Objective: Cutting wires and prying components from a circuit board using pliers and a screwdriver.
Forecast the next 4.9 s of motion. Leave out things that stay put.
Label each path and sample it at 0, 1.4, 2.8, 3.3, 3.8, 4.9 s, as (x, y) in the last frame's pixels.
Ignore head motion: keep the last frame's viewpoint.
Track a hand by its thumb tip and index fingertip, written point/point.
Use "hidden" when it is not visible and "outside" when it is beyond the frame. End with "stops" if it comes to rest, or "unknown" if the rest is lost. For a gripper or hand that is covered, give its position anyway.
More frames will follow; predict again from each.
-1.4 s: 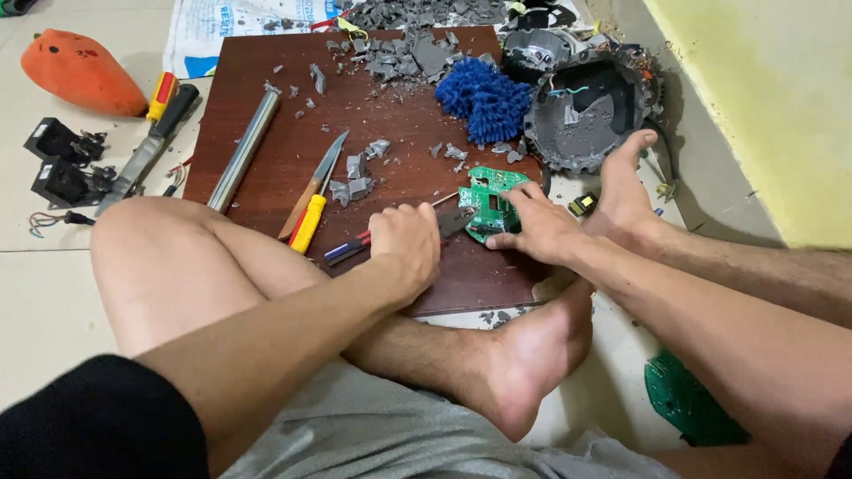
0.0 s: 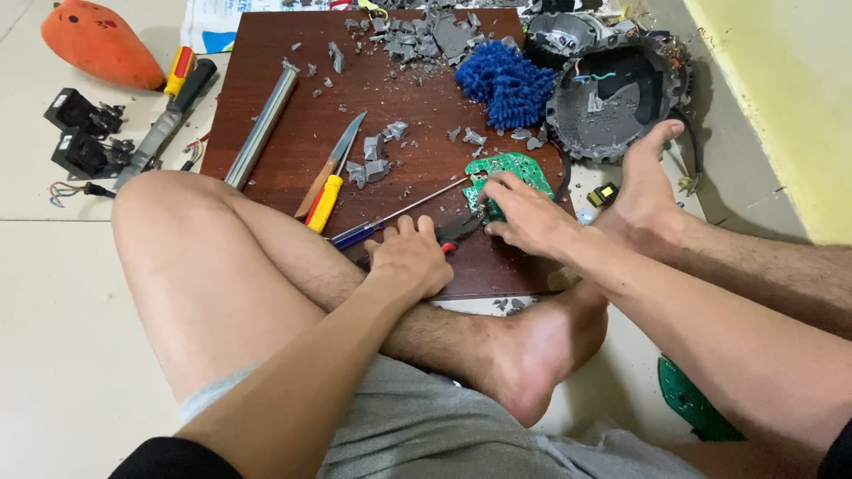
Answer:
red-handled pliers: (446, 239) (460, 262) (451, 246) (450, 244) (441, 224) (458, 237)
green circuit board with cutouts: (506, 184) (516, 186) (509, 191) (508, 190) (510, 200) (509, 203)
left hand: (440, 256)/(422, 241) (494, 239)/(487, 242) (451, 263)/(424, 257) (451, 265)/(424, 255) (422, 237)/(410, 234) (438, 253)/(429, 259)
right hand: (489, 232)/(483, 202) (506, 230)/(527, 179) (479, 222)/(509, 210) (493, 230)/(507, 201) (509, 236)/(531, 194) (505, 241)/(527, 214)

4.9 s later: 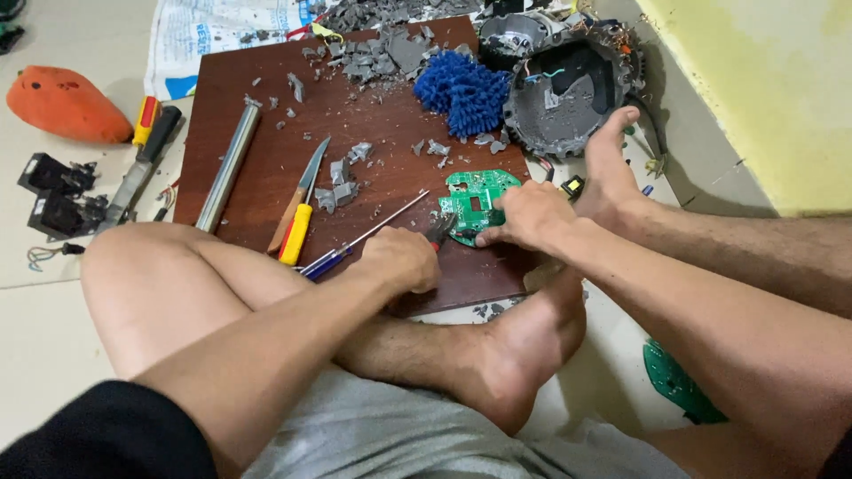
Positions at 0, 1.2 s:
red-handled pliers: (433, 243) (428, 271)
left hand: (414, 262)/(407, 269) (459, 253)/(441, 255)
right hand: (478, 242)/(498, 212) (487, 227)/(498, 205)

